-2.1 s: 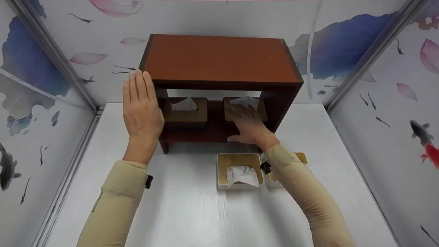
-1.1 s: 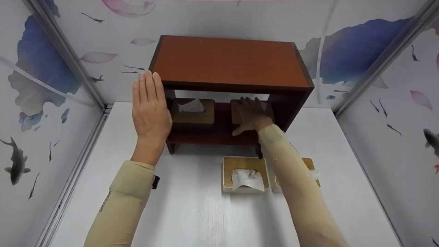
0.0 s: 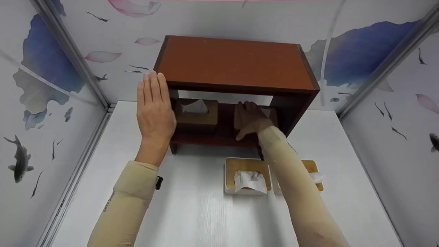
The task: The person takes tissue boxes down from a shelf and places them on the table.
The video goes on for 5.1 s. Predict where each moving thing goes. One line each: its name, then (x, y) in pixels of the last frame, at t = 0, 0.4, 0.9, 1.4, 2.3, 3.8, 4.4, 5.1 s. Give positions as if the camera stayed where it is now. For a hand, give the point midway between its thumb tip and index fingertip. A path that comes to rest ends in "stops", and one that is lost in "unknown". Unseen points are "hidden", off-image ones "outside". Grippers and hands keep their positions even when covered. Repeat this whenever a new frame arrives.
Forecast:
dark tissue box with wooden lid: (256, 119) (256, 120) (254, 122) (252, 125) (249, 134) (215, 160) (201, 166) (197, 172)
right hand: (241, 122) (240, 122) (238, 124) (235, 124) (232, 133) (199, 159) (186, 165) (184, 170)

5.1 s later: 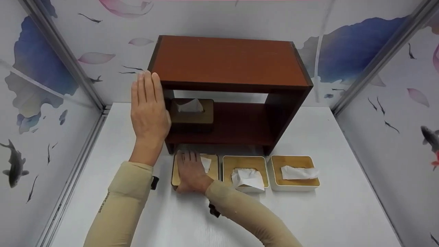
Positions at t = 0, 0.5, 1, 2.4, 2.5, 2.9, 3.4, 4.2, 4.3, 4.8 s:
right hand: (181, 170) (183, 171) (181, 174) (231, 144) (239, 143) (265, 144) (294, 133) (302, 88) (300, 88) (305, 88)

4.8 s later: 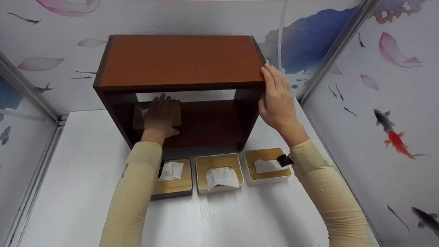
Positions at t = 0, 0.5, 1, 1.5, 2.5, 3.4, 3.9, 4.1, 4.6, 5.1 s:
dark tissue box with wooden lid: (157, 117) (157, 116) (158, 118) (159, 122) (162, 138) (152, 154) (145, 164) (138, 166) (116, 173) (104, 177)
left hand: (181, 117) (180, 117) (180, 121) (182, 125) (187, 140) unknown

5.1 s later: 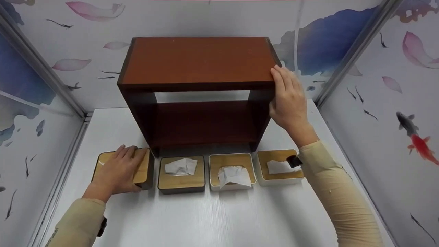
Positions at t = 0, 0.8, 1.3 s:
dark tissue box with wooden lid: (123, 169) (128, 177) (130, 177)

